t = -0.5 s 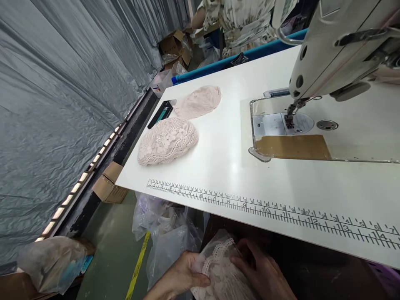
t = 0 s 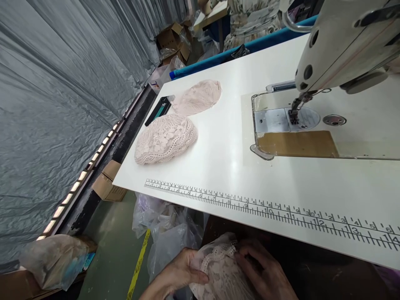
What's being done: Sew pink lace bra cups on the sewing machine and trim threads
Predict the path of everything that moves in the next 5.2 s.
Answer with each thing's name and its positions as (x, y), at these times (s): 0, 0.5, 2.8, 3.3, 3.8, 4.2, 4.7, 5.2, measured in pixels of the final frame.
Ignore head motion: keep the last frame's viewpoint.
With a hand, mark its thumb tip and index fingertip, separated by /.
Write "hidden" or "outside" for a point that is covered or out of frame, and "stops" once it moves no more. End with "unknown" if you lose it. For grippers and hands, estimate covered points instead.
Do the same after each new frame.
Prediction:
pink lace bra cup: (219, 272) (222, 273) (230, 293) outside outside outside outside outside
left hand: (214, 284)/(212, 277) (215, 285)/(215, 275) outside/(221, 277) outside outside outside outside outside
right hand: (237, 250)/(239, 260) (238, 243)/(238, 241) unknown

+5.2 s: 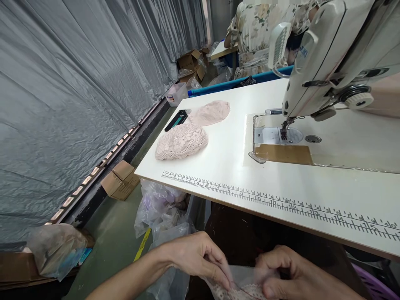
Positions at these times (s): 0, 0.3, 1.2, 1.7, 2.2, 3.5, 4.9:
pink lace bra cup: (245, 285) (249, 288) (251, 286) (248, 284) (244, 289) (251, 293) (244, 284)
pink lace bra cup: (234, 295) outside (243, 296) (240, 295) outside outside (238, 296)
left hand: (237, 286)/(238, 290) (229, 288)/(231, 291) (234, 295)/(245, 287) outside/(242, 289) (226, 295)/(233, 285) outside/(240, 293) (225, 289)/(235, 280)
right hand: (259, 288)/(261, 299) (260, 286)/outside (258, 275)/(275, 299) (256, 281)/outside (259, 297)/(261, 299) (262, 286)/outside (263, 291)/outside

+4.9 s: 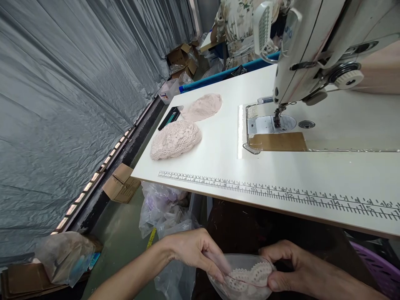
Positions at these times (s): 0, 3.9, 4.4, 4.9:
pink lace bra cup: (245, 277) (311, 282) (318, 288) outside
pink lace bra cup: (241, 288) (200, 146) stops
left hand: (225, 285)/(236, 274) (346, 257)/(323, 275) (355, 288)/(312, 284) (334, 169)/(308, 171)

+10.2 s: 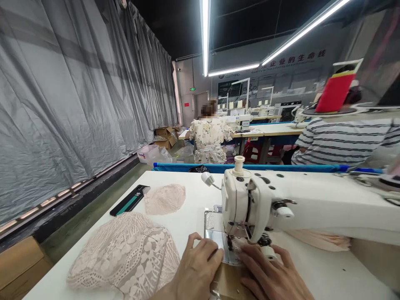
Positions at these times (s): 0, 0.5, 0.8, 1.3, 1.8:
pink lace bra cup: (233, 262) outside outside hidden hidden

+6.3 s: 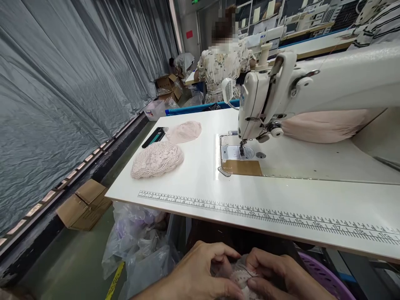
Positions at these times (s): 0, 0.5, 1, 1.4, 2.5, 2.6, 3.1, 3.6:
pink lace bra cup: (242, 277) (241, 281) (240, 284) (247, 289) (246, 287) (247, 285) (253, 292) (254, 291)
pink lace bra cup: (244, 290) (239, 294) (237, 295) (246, 299) (251, 298) (252, 295) outside outside
left hand: outside/(241, 258) (250, 298)/(240, 284) (239, 295)/(240, 285) outside/(242, 290) outside/(238, 276) outside/(240, 267) outside/(236, 285) outside

